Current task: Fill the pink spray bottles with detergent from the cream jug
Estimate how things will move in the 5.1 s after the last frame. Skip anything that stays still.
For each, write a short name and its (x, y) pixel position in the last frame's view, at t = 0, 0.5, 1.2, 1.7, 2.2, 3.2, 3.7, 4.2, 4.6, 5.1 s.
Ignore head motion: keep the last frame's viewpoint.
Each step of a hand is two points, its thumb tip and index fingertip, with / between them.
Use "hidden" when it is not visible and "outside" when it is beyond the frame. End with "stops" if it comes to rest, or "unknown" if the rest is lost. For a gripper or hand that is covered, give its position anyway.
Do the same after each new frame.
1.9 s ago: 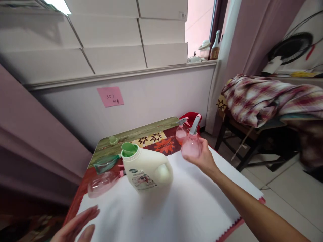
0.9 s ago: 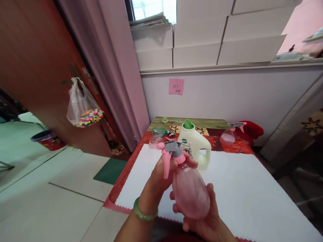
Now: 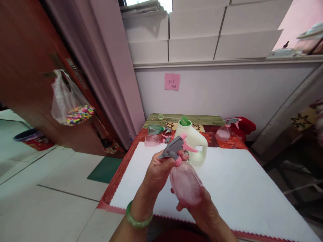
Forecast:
translucent pink spray bottle: (186, 184) (197, 177) (190, 176) (199, 174) (223, 138) (207, 123) (206, 118) (202, 113) (198, 109) (192, 106)
grey and pink trigger spray head: (174, 147) (173, 145) (175, 139) (161, 112) (143, 145) (152, 153) stops
left hand: (175, 159)/(180, 160) (180, 149)/(179, 149) (182, 147)/(182, 145) (160, 119)/(162, 117) (141, 149)/(143, 144) (151, 157)/(152, 153) stops
right hand: (201, 183)/(181, 173) (182, 190)/(213, 170) (202, 181)/(192, 165) (195, 189)/(207, 165) (222, 149)/(231, 133) (207, 128)/(212, 115) (207, 123)/(209, 109) (203, 116)/(203, 103) (195, 110)/(197, 98) (187, 108)/(189, 96)

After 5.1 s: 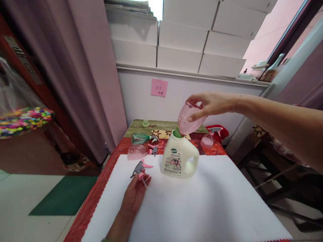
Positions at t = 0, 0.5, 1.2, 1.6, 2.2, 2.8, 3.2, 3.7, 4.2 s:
translucent pink spray bottle: (191, 118) (191, 118) (192, 118) (193, 118) (216, 137) (219, 194) (205, 196) (214, 207) (207, 210)
grey and pink trigger spray head: (140, 169) (140, 169) (140, 169) (140, 168) (134, 169) (150, 156) (174, 162) (178, 165) (177, 168)
left hand: (138, 174)/(142, 171) (138, 174)/(141, 170) (138, 174)/(141, 171) (139, 174)/(142, 171) (133, 174)/(137, 166) (147, 164)/(155, 158) (175, 170)/(178, 166) (181, 175)/(183, 173) (182, 176)/(183, 176)
right hand: (187, 120)/(186, 107) (188, 120)/(185, 107) (189, 120)/(186, 108) (190, 121)/(189, 108) (227, 134)/(215, 135) (231, 198)/(224, 177) (219, 201)/(210, 181) (207, 230)/(227, 195) (198, 224)/(221, 208)

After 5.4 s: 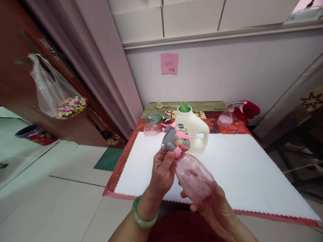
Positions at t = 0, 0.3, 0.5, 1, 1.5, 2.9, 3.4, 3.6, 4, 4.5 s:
translucent pink spray bottle: (195, 179) (196, 181) (193, 183) (188, 174) (192, 172) (194, 173) (195, 178) (196, 180) (190, 176) (189, 174)
grey and pink trigger spray head: (171, 138) (173, 140) (174, 140) (162, 134) (166, 135) (165, 137) (167, 138) (165, 140) (161, 139) (160, 138)
left hand: (172, 151)/(180, 147) (175, 152)/(183, 150) (172, 152)/(183, 149) (164, 145)/(171, 142) (165, 144)/(177, 142) (166, 142)/(179, 146) (168, 144)/(180, 149) (167, 145)/(180, 152) (160, 144)/(173, 151) (158, 143)/(173, 148)
right hand: (207, 178)/(190, 171) (210, 173)/(187, 177) (206, 166)/(177, 193) (179, 192)/(197, 161) (182, 180)/(206, 159) (193, 178)/(207, 168) (186, 189)/(203, 162) (204, 176)/(189, 171) (212, 170)/(194, 160) (181, 186)/(202, 158)

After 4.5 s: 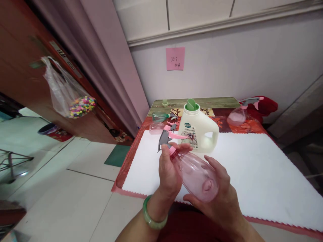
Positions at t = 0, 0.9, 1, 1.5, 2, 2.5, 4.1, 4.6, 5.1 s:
translucent pink spray bottle: (197, 177) (200, 182) (199, 180) (193, 176) (182, 176) (145, 147) (155, 128) stops
grey and pink trigger spray head: (166, 138) (172, 140) (169, 140) (167, 137) (159, 144) (159, 139) (171, 129) stops
translucent pink spray bottle: (237, 118) (237, 118) (237, 118) (237, 118) (237, 118) (237, 118) (237, 118) (238, 115) (242, 129)
grey and pink trigger spray head: (251, 101) (251, 101) (251, 101) (251, 101) (251, 101) (251, 101) (251, 101) (250, 100) (248, 68)
left hand: (164, 144)/(180, 149) (168, 146)/(185, 155) (167, 145)/(183, 154) (165, 142)/(180, 149) (180, 184)/(179, 156) (146, 153)/(145, 140) (156, 134)/(147, 120) (152, 143)/(143, 133) (190, 110)/(198, 112)
right hand: (188, 189)/(212, 161) (216, 167)/(183, 184) (217, 166)/(184, 175) (200, 178)/(189, 169) (196, 169)/(175, 171) (191, 178)/(188, 179) unknown

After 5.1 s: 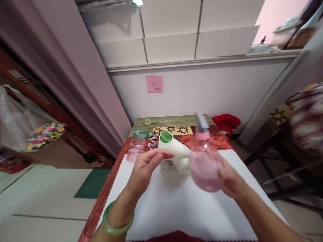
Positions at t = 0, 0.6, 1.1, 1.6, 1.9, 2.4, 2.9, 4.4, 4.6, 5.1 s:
translucent pink spray bottle: (206, 167) (173, 183) (175, 184) (182, 165) (183, 165) (192, 163) (196, 145) (177, 127) (174, 126) (170, 123)
grey and pink trigger spray head: (201, 123) (148, 147) (148, 151) (158, 134) (163, 132) (140, 124) (110, 142) (108, 163) stops
left hand: (161, 155)/(170, 154) (164, 154)/(170, 148) (159, 160)/(178, 151) (173, 142)/(171, 138) (166, 140)/(173, 139) (144, 127)/(151, 126) (108, 145)/(118, 140) (113, 166)/(119, 161) (113, 166)/(120, 161) (116, 164)/(120, 163)
right hand: (219, 169)/(200, 148) (196, 186)/(167, 171) (190, 165)/(160, 190) (176, 178)/(193, 154) (181, 178)/(191, 155) (186, 177)/(201, 156) (190, 155)/(202, 135) (178, 136)/(174, 115) (174, 135)/(168, 112) (169, 134)/(163, 109)

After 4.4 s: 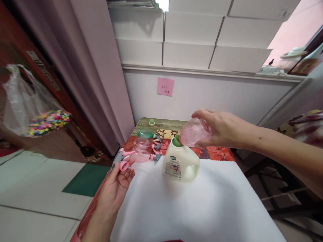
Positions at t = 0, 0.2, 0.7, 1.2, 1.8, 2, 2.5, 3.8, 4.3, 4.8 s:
translucent pink spray bottle: (194, 132) (192, 130) (188, 127) (188, 126) (189, 124) (190, 123) (197, 125) (212, 182) (196, 182) (196, 182)
grey and pink trigger spray head: (120, 159) (121, 159) (121, 159) (125, 160) (127, 160) (127, 158) (127, 158) (133, 140) (161, 147) (170, 147)
left hand: (120, 164)/(128, 159) (121, 163)/(128, 159) (125, 162)/(129, 161) (130, 163)/(130, 164) (132, 164)/(129, 161) (132, 165)/(128, 163) (130, 164)/(128, 162) (134, 147)/(137, 145) (163, 154)/(161, 147) (175, 155)/(172, 149)
right hand: (197, 141)/(193, 120) (193, 140)/(188, 116) (188, 137)/(183, 113) (186, 136)/(181, 111) (186, 134)/(183, 109) (188, 133)/(185, 108) (197, 134)/(195, 110) (211, 196)/(222, 170) (193, 198)/(206, 172) (187, 196)/(210, 176)

